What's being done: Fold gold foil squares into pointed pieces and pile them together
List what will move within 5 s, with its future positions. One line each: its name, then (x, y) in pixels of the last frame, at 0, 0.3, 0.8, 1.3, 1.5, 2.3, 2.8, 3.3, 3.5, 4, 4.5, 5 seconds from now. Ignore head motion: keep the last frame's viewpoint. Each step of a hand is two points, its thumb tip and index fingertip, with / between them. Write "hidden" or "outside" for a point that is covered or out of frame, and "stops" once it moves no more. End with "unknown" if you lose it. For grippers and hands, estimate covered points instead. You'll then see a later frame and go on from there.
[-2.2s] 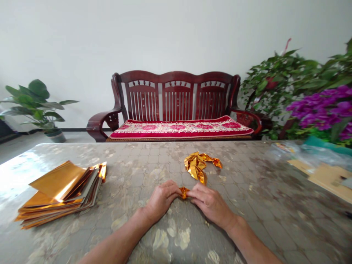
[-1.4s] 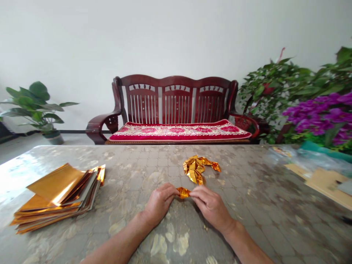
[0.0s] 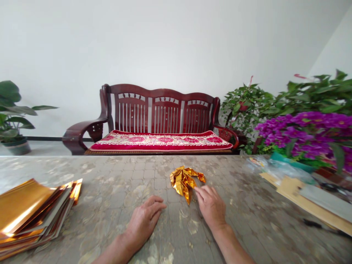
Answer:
folded gold foil piece: (201, 177) (201, 177) (201, 177) (201, 177) (202, 178) (208, 174) (195, 178) (194, 176) (194, 176) (193, 175) stops
right hand: (198, 191)/(194, 188) (197, 192)/(193, 189) (201, 196)/(194, 187) (212, 196)/(205, 181) (209, 194)/(201, 181) (214, 189)/(207, 181) (203, 191)/(196, 185) (200, 186)/(194, 181) (200, 186)/(194, 181) (200, 185)/(192, 180) (200, 185)/(192, 180) (209, 183)/(204, 177)

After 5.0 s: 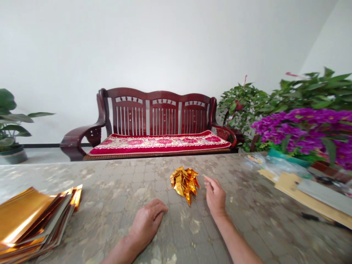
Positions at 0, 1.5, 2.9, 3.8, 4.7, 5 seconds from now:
left hand: (163, 210)/(169, 214) (106, 198)/(110, 189) (179, 192)/(182, 192) (176, 186)/(177, 187) (180, 193)/(181, 200) (183, 194)/(187, 201)
right hand: (209, 183)/(203, 177) (201, 186)/(196, 183) (190, 196)/(185, 190) (191, 195)/(185, 190) stops

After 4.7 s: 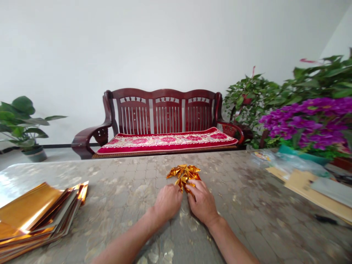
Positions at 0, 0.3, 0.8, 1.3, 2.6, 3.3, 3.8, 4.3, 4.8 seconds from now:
folded gold foil piece: hidden (183, 181) (179, 189) stops
left hand: (178, 190)/(180, 197) (182, 191)/(186, 199) (166, 176)/(167, 169) (169, 176)/(172, 173) (164, 177)/(169, 171) (157, 186)/(160, 177) (157, 185)/(162, 180) (156, 183)/(159, 177) (164, 196)/(169, 188)
right hand: (192, 192)/(185, 187) (192, 191)/(185, 187) (201, 185)/(195, 181) (204, 184)/(199, 180) (210, 175)/(208, 172) (204, 172)/(199, 169) (189, 166)/(184, 166) (212, 172)/(211, 167) (211, 179)/(210, 174)

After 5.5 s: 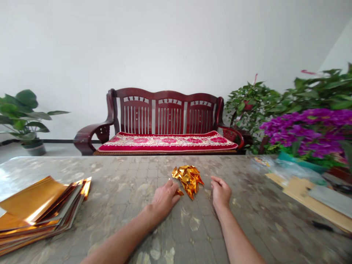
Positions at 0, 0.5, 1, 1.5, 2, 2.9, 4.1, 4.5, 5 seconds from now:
left hand: (178, 195)/(178, 194) (175, 197)/(177, 198) (174, 197)/(178, 196) (169, 197)/(174, 194) (167, 193)/(173, 189) (171, 186)/(172, 189) (170, 201)/(171, 193) (167, 205)/(173, 198) (156, 196)/(160, 189)
right hand: (213, 181)/(211, 177) (212, 182)/(210, 177) (211, 181)/(209, 178) (211, 182)/(209, 178) (211, 182)/(208, 178) (211, 182)/(208, 178) (210, 183)/(205, 178) (208, 185)/(203, 178) unknown

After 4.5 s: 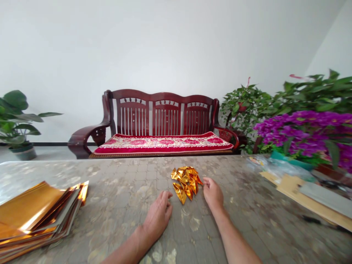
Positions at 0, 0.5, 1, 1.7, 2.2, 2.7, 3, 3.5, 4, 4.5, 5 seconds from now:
gold foil square with white back: hidden hidden hidden (40, 204) (42, 201) (74, 199) (95, 197) (146, 211) (145, 215) (148, 212) (156, 208)
left hand: (168, 207)/(173, 199) (156, 198)/(160, 191) (46, 199)/(45, 192) (47, 214)/(44, 215) (42, 212)/(39, 219) unknown

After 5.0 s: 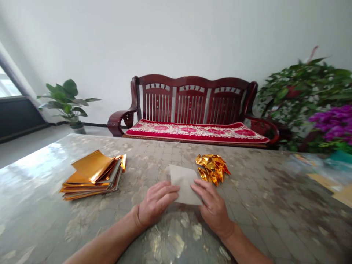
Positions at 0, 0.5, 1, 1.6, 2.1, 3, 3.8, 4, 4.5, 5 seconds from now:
left hand: (171, 198)/(178, 198) (173, 198)/(171, 203) (172, 196)/(174, 200) (172, 195)/(169, 201) (172, 194)/(166, 198) (172, 194)/(166, 198) (172, 196)/(166, 199) (172, 194)/(166, 198) (172, 193)/(167, 197) (177, 203)/(178, 203)
right hand: (200, 195)/(190, 186) (189, 203)/(186, 204) (190, 198)/(189, 204) (190, 196)/(192, 202) (190, 196)/(192, 200) (190, 196)/(192, 200) (191, 196)/(192, 199) (191, 195)/(192, 199) stops

